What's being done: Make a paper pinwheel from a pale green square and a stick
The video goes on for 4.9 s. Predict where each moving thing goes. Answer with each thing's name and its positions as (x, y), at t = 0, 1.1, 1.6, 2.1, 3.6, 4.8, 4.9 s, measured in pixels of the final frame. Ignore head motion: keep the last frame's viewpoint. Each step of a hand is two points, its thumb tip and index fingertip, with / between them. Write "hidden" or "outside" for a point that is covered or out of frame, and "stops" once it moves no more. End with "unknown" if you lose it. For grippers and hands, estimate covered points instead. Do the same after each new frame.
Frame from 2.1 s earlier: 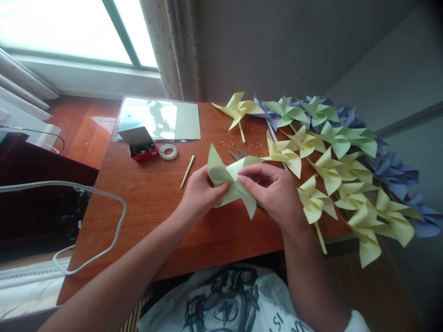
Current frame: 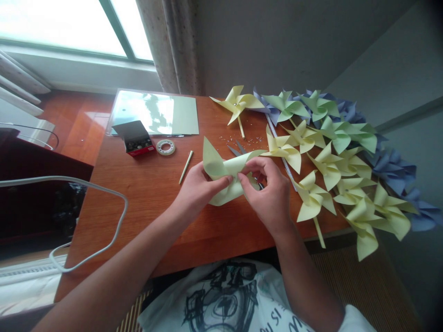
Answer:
pale green paper pinwheel: (230, 173) (234, 173) (234, 173) (238, 180) (231, 174) (227, 166) (227, 166)
small metal thumbtack: hidden hidden hidden hidden (260, 171) (234, 173) (234, 173)
left hand: (240, 179)/(231, 167) (239, 183)/(233, 167) (241, 182)/(233, 169) (240, 186)/(238, 174) (235, 177)/(230, 168) (234, 174)/(227, 173) (234, 174)/(227, 173)
right hand: (242, 175)/(245, 168) (238, 181)/(243, 181) (238, 182)/(242, 185) (246, 180)/(240, 178) (261, 173)/(262, 172) (239, 174)/(237, 179) (239, 175)/(237, 179)

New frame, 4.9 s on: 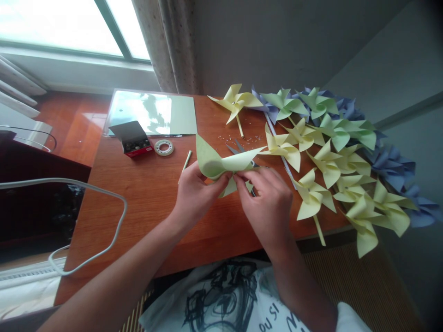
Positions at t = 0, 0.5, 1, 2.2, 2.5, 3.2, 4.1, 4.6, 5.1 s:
pale green paper pinwheel: (226, 166) (226, 166) (225, 167) (237, 178) (238, 179) (266, 177) (264, 196) (260, 208) (255, 208)
pale green rolled paper stick: (186, 165) (186, 165) (186, 165) (186, 165) (186, 165) (190, 156) (221, 167) (230, 175) (222, 170)
left hand: (233, 174)/(226, 173) (235, 175)/(228, 174) (240, 179)/(229, 171) (238, 184)/(239, 176) (239, 186)/(242, 179) (190, 158)/(184, 160) (225, 166)/(221, 162) (232, 174)/(233, 164) (225, 161)/(228, 164)
right hand: (239, 174)/(236, 178) (241, 175)/(237, 178) (242, 175)/(236, 178) (236, 188)/(237, 179) (238, 184)/(239, 179) (262, 180)/(269, 172) (257, 200)/(263, 194) (253, 209)/(256, 207) (249, 211)/(253, 206)

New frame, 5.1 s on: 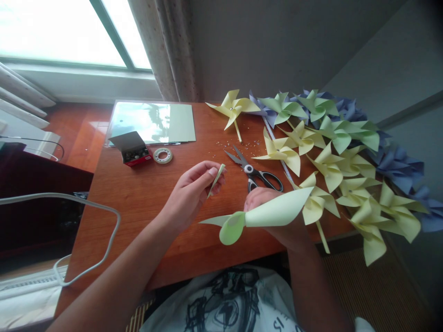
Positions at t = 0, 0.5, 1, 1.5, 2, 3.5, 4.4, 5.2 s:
pale green paper pinwheel: (252, 218) (249, 217) (249, 218) (251, 219) (249, 220) (249, 226) (253, 233) (251, 234)
pale green rolled paper stick: (216, 181) (214, 178) (215, 178) (226, 185) (221, 191) (223, 195) (236, 209) (241, 211)
left hand: (221, 170)/(224, 173) (221, 169)/(224, 180) (223, 171)/(224, 177) (232, 181)/(232, 180) (230, 183)/(229, 184) (232, 187)/(233, 187) (241, 212)/(244, 208) (243, 213)/(246, 211)
right hand: (246, 220)/(250, 215) (244, 219)/(247, 214) (244, 220)/(248, 217) (250, 214)/(246, 213) (249, 210)/(243, 211) (258, 213)/(243, 216) (256, 220)/(244, 220) (253, 219)/(245, 221)

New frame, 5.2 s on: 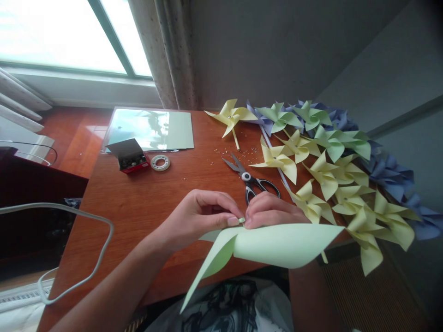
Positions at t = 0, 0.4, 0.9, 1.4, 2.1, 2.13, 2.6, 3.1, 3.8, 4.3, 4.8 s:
pale green paper pinwheel: (249, 246) (251, 246) (253, 246) (249, 243) (247, 245) (247, 245) (242, 239) (240, 236) (241, 239) (240, 238) (247, 243)
pale green rolled paper stick: (239, 221) (241, 223) (238, 218) (227, 208) (222, 208) (222, 208) (226, 213) (228, 212) (233, 214) (232, 215) (235, 222)
left hand: (241, 223)/(244, 222) (241, 226)/(243, 226) (241, 220)/(241, 220) (235, 206)/(232, 207) (231, 202)/(228, 204) (232, 202)/(229, 205) (236, 207)/(232, 212) (237, 207)/(236, 212) (238, 215)/(237, 216) (235, 215)/(235, 217) (238, 224)/(239, 223)
right hand: (252, 230)/(244, 232) (254, 228)/(243, 232) (253, 232)/(246, 237) (251, 229)/(242, 235) (251, 229)/(239, 235) (250, 229)/(239, 235) (243, 225)/(236, 228) (242, 222)/(235, 223) (243, 222)/(235, 226) (238, 222)/(234, 227) (244, 226)/(237, 233)

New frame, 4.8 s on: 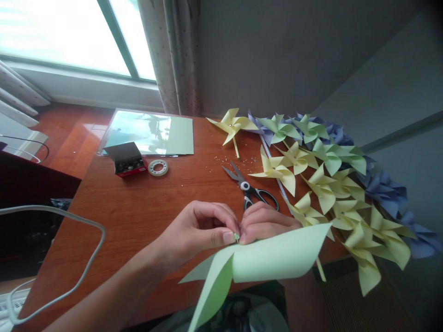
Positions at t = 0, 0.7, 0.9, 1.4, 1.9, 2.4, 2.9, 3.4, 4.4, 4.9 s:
pale green paper pinwheel: (248, 262) (249, 265) (256, 275) (253, 278) (253, 277) (255, 282) (254, 282) (254, 285) (251, 274) (250, 269)
pale green rolled paper stick: (236, 237) (239, 240) (243, 247) (241, 248) (240, 250) (242, 257) (242, 253) (244, 249) (243, 244) (242, 240)
left hand: (239, 240)/(240, 238) (245, 244)/(240, 243) (246, 249)/(245, 248) (245, 251)/(242, 249) (244, 256)/(241, 252) (246, 264)/(243, 259) (247, 259)/(241, 257) (248, 251)/(242, 252) (246, 248)/(240, 248) (244, 242)/(243, 244)
right hand: (245, 243)/(238, 249) (246, 247)/(240, 250) (251, 253)/(244, 258) (261, 256)/(243, 263) (251, 256)/(244, 262) (250, 263)/(246, 269) (247, 258)/(248, 269) (249, 258)/(245, 258) (251, 247)/(245, 251) (250, 247)/(245, 251)

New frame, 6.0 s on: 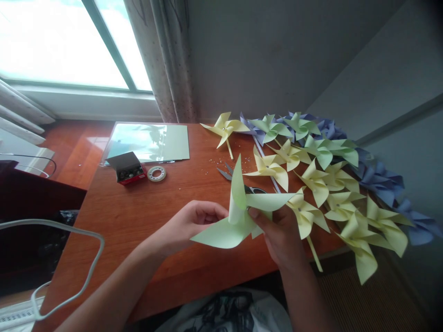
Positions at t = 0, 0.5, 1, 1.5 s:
pale green paper pinwheel: (241, 212) (242, 214) (245, 223) (212, 175)
left hand: (231, 230)/(234, 225) (233, 231)/(236, 223) (228, 225)/(232, 223) (221, 201)/(220, 206)
right hand: (248, 208)/(248, 200) (245, 214)/(250, 206) (275, 236)/(258, 201) (230, 212)/(221, 217)

